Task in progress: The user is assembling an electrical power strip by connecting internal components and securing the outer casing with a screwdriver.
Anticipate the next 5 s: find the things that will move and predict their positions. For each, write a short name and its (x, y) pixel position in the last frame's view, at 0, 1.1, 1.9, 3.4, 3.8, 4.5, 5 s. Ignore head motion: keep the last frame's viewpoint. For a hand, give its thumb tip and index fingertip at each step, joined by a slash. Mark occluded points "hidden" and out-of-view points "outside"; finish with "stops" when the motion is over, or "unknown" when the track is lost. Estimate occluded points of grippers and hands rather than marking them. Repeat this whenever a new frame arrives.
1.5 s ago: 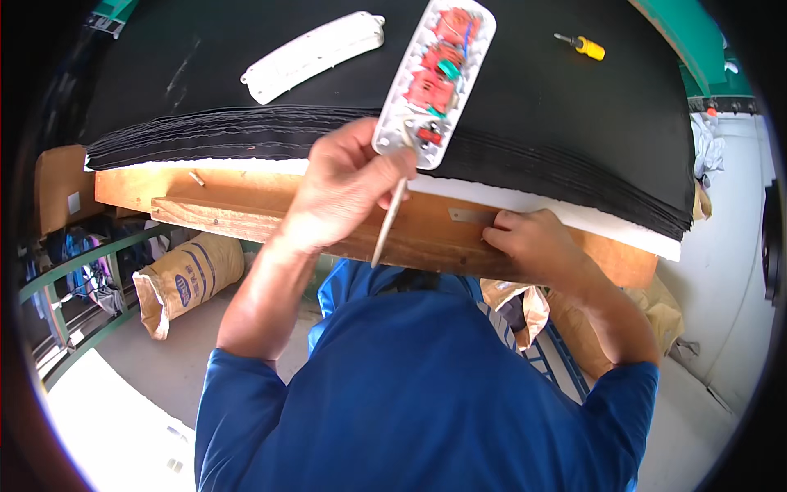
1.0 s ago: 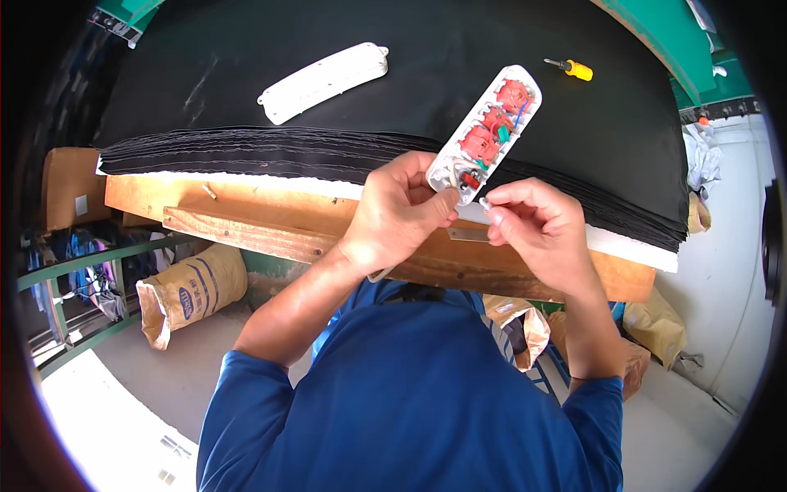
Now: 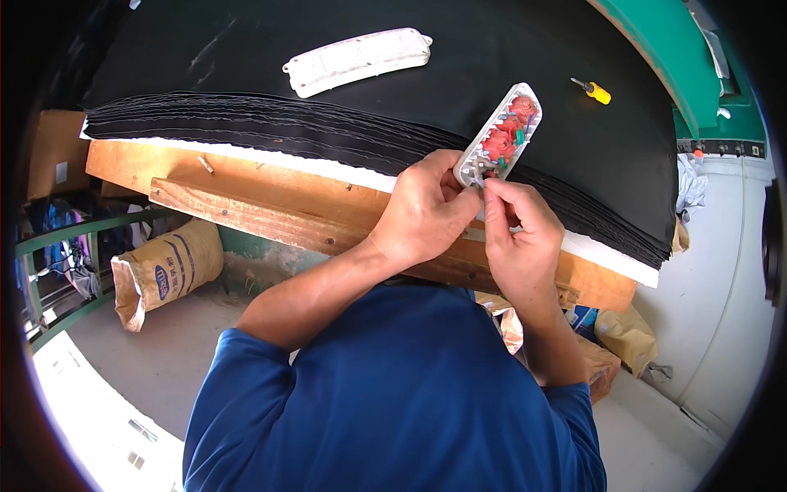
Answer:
yellow-handled screwdriver: (594, 91) (594, 91) (594, 91) (594, 91) (596, 97) (551, 199) (518, 194)
left hand: (476, 190)/(477, 177) (472, 183)/(478, 167) (471, 178)/(475, 168) (468, 180)/(469, 160) (465, 177)/(464, 155) (468, 184)/(470, 156) (470, 184)/(471, 155)
right hand: (488, 195)/(488, 183) (482, 189)/(480, 175) (486, 185)/(484, 171) (483, 191)/(476, 171) (598, 107)/(601, 89) (557, 215)/(564, 191) (524, 209)/(525, 185)

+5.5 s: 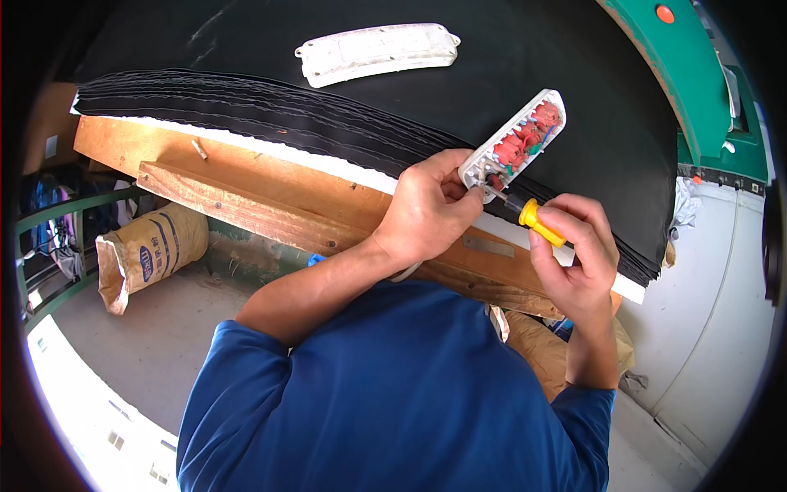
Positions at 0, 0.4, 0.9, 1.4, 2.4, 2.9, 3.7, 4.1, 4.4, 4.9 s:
open white power strip: (514, 145) (514, 145) (519, 149) (521, 149) (525, 148) (525, 148) (521, 143) (523, 145) (530, 146) (533, 149)
yellow-handled screwdriver: (530, 214) (521, 213) (539, 219) (530, 222) (529, 218) (527, 216) (520, 224) (517, 226) (528, 221) (518, 238)
right hand: (534, 230)/(542, 210) (531, 235)/(530, 213) (542, 228)/(563, 209) (531, 230)/(547, 215) (527, 223)/(534, 192) (520, 221)/(535, 191) (509, 229)/(531, 202) (509, 233)/(534, 212) (517, 224)/(535, 217) (494, 246)/(519, 229)

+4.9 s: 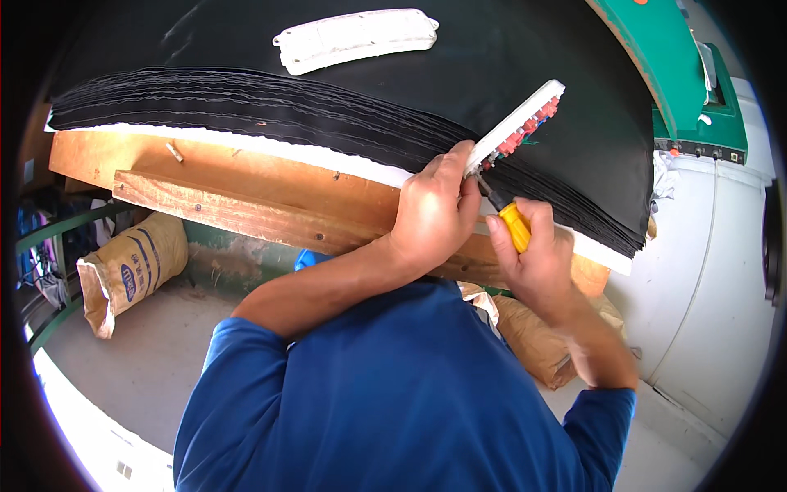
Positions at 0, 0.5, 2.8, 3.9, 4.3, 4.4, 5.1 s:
open white power strip: (516, 127) (502, 126) (503, 123) stops
yellow-handled screwdriver: (509, 215) (523, 215) (536, 214) (503, 212) (511, 207) (487, 185) (484, 185)
left hand: (469, 180)/(468, 143) (473, 177)/(472, 148) (471, 177)/(466, 149) (469, 180)/(459, 155) stops
right hand: (485, 225)/(509, 206) (511, 220)/(525, 201) (515, 196)/(520, 188) (493, 205)/(498, 196) (490, 211)/(503, 189) stops

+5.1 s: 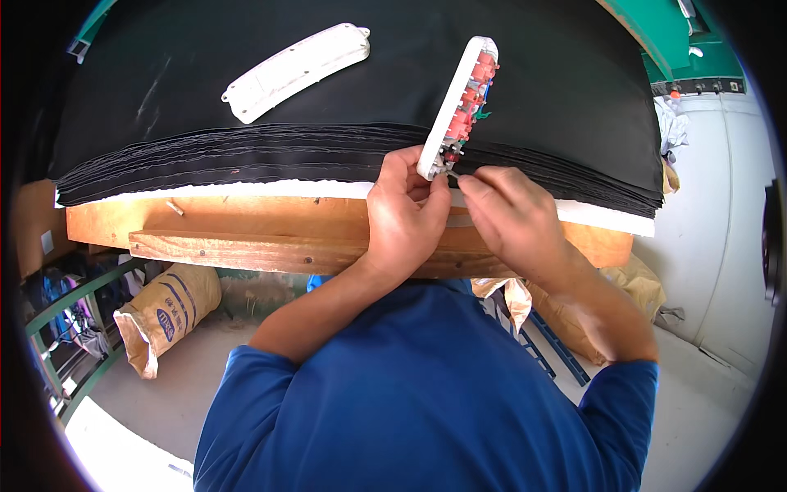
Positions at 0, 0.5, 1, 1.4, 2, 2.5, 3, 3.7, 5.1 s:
open white power strip: (460, 107) (462, 111) (458, 104) (459, 106) (464, 106) (464, 110) (448, 76) (526, 10) (395, 51)
yellow-handled screwdriver: (456, 178) (480, 205) (489, 206) (484, 205) (453, 184) (477, 207) (554, 142) (525, 243) (528, 233)
white power cord: hidden hidden hidden hidden hidden hidden (412, 232) (457, 192) (407, 211)
left hand: (444, 177)/(428, 154) (442, 180)/(427, 156) (441, 173)/(426, 147) (442, 175)/(428, 149) (441, 178)/(429, 154) (441, 178)/(431, 152) (433, 157)/(428, 134) (520, 64)/(502, 52) (324, 227)/(330, 199)
right hand: (472, 204)/(473, 179) (476, 175)/(458, 177) (469, 211)/(471, 184) (465, 208)/(464, 182) (463, 202)/(459, 182) (478, 179)/(459, 178) (542, 143)/(550, 123) (512, 243)/(515, 222) (393, 254)/(385, 232)

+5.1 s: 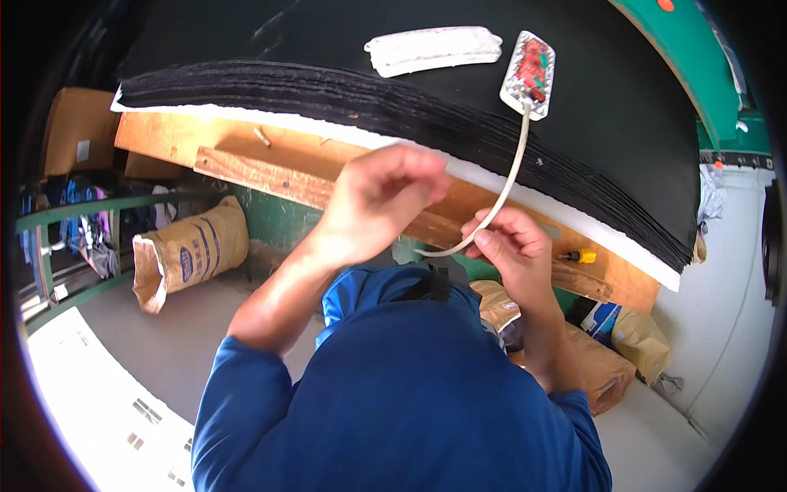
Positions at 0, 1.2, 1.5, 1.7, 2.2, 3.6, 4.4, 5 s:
white power cord: (500, 200) (371, 250) (340, 228) (341, 235) (413, 258) (417, 381) (364, 247) (433, 214)
left hand: (428, 192)/(439, 169) (425, 310)/(437, 305) (395, 291)/(405, 282) (367, 271)/(362, 261) (583, 354)/(594, 324) (531, 389)/(533, 379) (300, 260)/(312, 248) (445, 254)/(456, 233)
right hand: (479, 236)/(476, 215) (451, 271)/(427, 278) (500, 302)/(500, 303) (547, 335)/(545, 332) (489, 341)/(501, 330) (689, 383)/(686, 374) (640, 349)/(638, 346) (624, 297)/(628, 289)

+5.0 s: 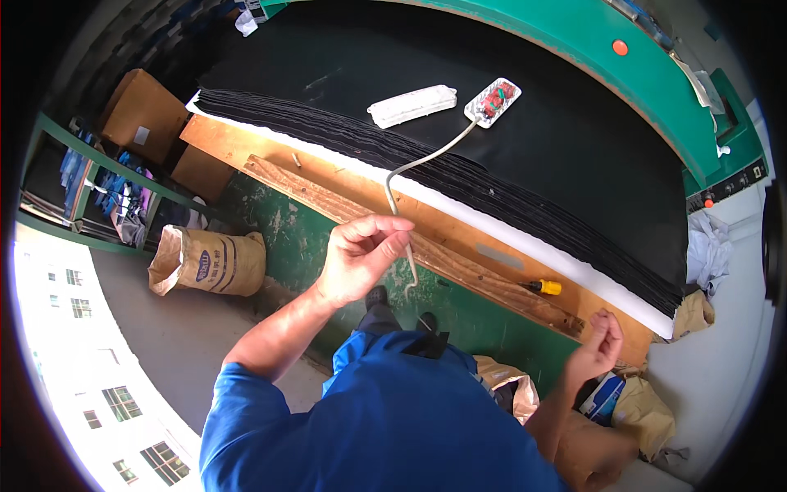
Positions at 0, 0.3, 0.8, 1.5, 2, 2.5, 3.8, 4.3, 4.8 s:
open white power strip: (493, 102) (493, 102) (493, 102) (460, 137) (463, 143) stops
white power cord: (393, 207) (392, 197) (391, 202) (431, 158) (431, 163) (432, 159) (396, 194) (383, 209) (391, 201)
left hand: (401, 240)/(410, 224) (399, 222)/(386, 181) (450, 151)/(451, 152) (425, 172)/(418, 164) (430, 168)/(426, 159) (431, 158)/(425, 155) (425, 154)/(420, 153) (425, 161)/(426, 178) (425, 154)/(431, 169)
right hand: (600, 331)/(605, 323) (390, 268)/(398, 244) (337, 283)/(347, 279) (473, 153)/(447, 123) (464, 164)/(446, 135) stops

